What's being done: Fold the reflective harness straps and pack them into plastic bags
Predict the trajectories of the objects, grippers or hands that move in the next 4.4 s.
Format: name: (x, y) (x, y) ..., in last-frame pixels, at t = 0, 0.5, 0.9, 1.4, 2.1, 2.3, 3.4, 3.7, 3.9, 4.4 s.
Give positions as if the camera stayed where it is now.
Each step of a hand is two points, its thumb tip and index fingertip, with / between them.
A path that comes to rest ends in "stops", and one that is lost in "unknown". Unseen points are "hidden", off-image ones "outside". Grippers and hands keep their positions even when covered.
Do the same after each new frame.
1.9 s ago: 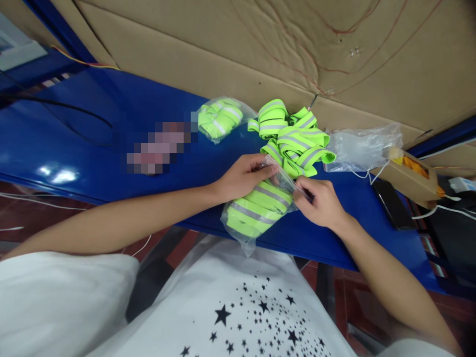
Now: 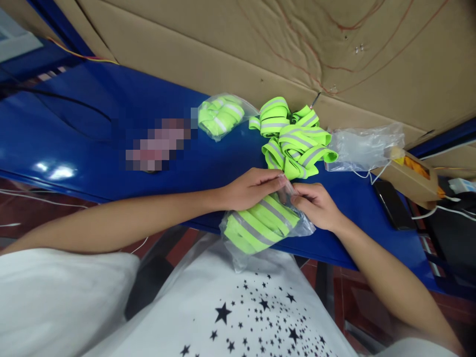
clear zip bag with folded neon harness: (262, 223) (260, 226) (248, 236) (236, 237) (248, 224) (249, 220) (239, 123) (230, 117) stops
neon reflective harness with black buckle: (301, 144) (301, 144) (301, 144) (301, 144) (301, 144) (301, 144) (301, 144) (295, 145) (298, 143) (334, 144)
left hand: (288, 181)/(284, 195) (290, 198)/(284, 201) (284, 219)/(283, 221) (285, 222)/(275, 234) (287, 182)/(278, 190) (289, 179)/(279, 187) (250, 100)/(248, 66) (277, 181)/(292, 177) (276, 167)/(289, 159) (289, 158)/(286, 151)
right hand: (291, 197)/(304, 207) (289, 186)/(290, 188) (283, 203)/(283, 208) (285, 203)/(283, 207) (280, 199)/(289, 203) (282, 194)/(287, 198) (297, 182)/(290, 172) (292, 151)/(304, 128) (291, 149)/(295, 138) (375, 100)/(359, 124)

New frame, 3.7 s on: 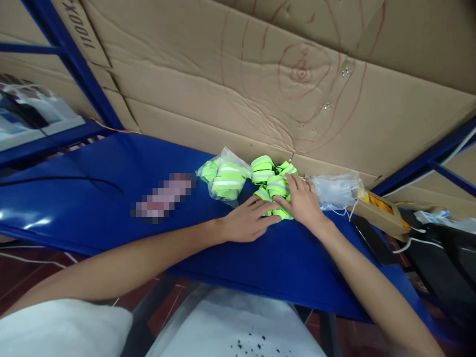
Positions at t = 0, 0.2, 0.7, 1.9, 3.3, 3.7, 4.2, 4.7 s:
neon reflective harness with black buckle: (280, 191) (281, 190) (305, 194) (278, 212) (277, 207) (280, 208) (278, 214) (285, 216)
neon reflective harness: hidden hidden (278, 238) (288, 263) stops
left hand: (267, 223)/(279, 218) (265, 211)/(275, 204) (274, 205)/(272, 198) (278, 211)/(274, 187) (260, 196)/(267, 188) (274, 227)/(282, 199) (269, 211)/(276, 202) (270, 214)/(274, 198)
right hand: (278, 195)/(286, 177) (277, 194)/(280, 184) (323, 168)/(319, 179) (291, 218)/(285, 200) (278, 225)/(296, 188) (287, 218)/(296, 196) (276, 225)/(282, 210) (282, 220)/(284, 204)

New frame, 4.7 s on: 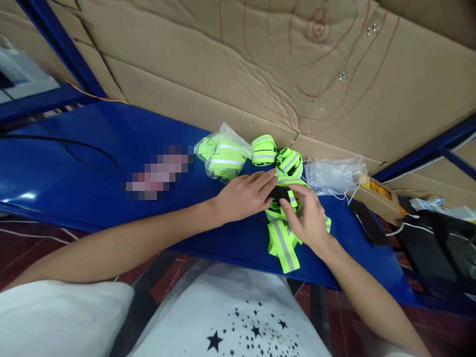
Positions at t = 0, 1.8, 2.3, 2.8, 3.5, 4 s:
neon reflective harness with black buckle: (286, 198) (272, 144) (268, 181) (279, 190) (270, 194) (269, 191)
left hand: (271, 196)/(276, 180) outside/(10, 14) outside (122, 54)/(116, 34) (265, 201)/(268, 193) (245, 180)/(247, 179)
right hand: (283, 202)/(287, 186) (445, 194)/(447, 186) unknown

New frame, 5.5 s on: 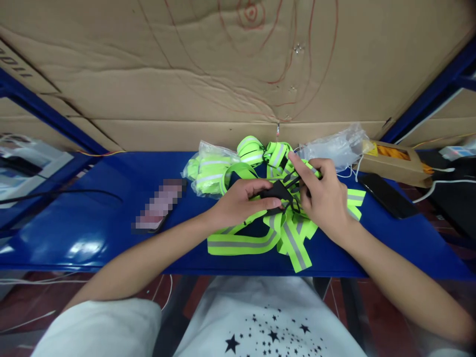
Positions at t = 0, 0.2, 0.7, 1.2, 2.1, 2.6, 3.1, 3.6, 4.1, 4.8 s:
neon reflective harness with black buckle: (268, 208) (267, 209) (265, 187) (260, 169) (259, 171) (259, 178) (264, 173) (257, 180) (266, 166) (262, 152)
left hand: (284, 203)/(280, 203) (282, 202)/(279, 204) (278, 145)/(270, 163) (255, 114)/(260, 107) (272, 145)/(276, 133) (276, 162)/(278, 146) (284, 185)/(290, 162) (285, 183)/(283, 165) (284, 187)/(291, 170) (285, 174)/(282, 159)
right hand: (306, 185)/(288, 155) (300, 188)/(281, 161) (291, 183)/(272, 145) (278, 80)/(263, 115) (269, 110)/(263, 125) (257, 156)/(260, 101) (264, 123)/(275, 143) (253, 170)/(252, 150) (261, 130)/(295, 152) (269, 113)/(275, 127)

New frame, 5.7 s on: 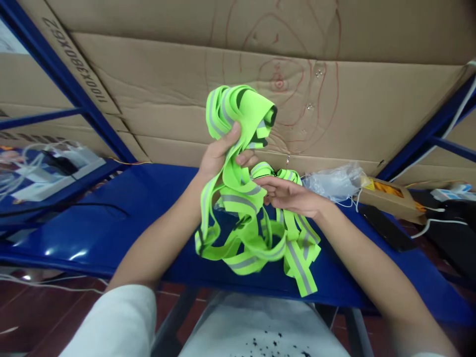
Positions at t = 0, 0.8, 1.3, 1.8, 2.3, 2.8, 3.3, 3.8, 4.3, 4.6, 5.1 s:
neon reflective harness with black buckle: (238, 164) (237, 154) (236, 158) (229, 143) (226, 144) (272, 166) (279, 182) (281, 189) (288, 201) (288, 202) (281, 202)
right hand: (267, 205)/(252, 185) (249, 198)/(256, 190) (260, 201)/(255, 178) (265, 203)/(264, 181) (268, 194)/(263, 183) (288, 163)/(283, 143) (280, 166)/(283, 155) (284, 171)/(285, 164) (340, 140)/(300, 155) (345, 125)/(317, 148) (284, 159)/(277, 166)

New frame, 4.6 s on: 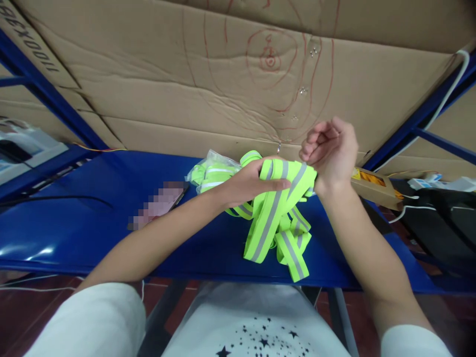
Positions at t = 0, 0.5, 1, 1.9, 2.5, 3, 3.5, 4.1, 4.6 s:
neon reflective harness with black buckle: (278, 191) (271, 191) (271, 186) (272, 187) (276, 176) (285, 181) (270, 176) (271, 168) (241, 141)
left hand: (296, 185)/(290, 169) (290, 187)/(292, 164) (288, 185)/(275, 158) (295, 198)/(289, 200) (292, 199)/(301, 200) (294, 216)/(298, 213) (290, 200)/(288, 200) (288, 181)/(289, 165) (247, 119)/(254, 123)
right hand: (339, 110)/(310, 135) (275, 146)/(267, 153) (265, 167)/(268, 155) (271, 165)/(265, 156) (270, 162)/(271, 146) (286, 141)/(274, 149) (259, 180)/(264, 160) (273, 147)/(273, 162) (277, 144)/(266, 162)

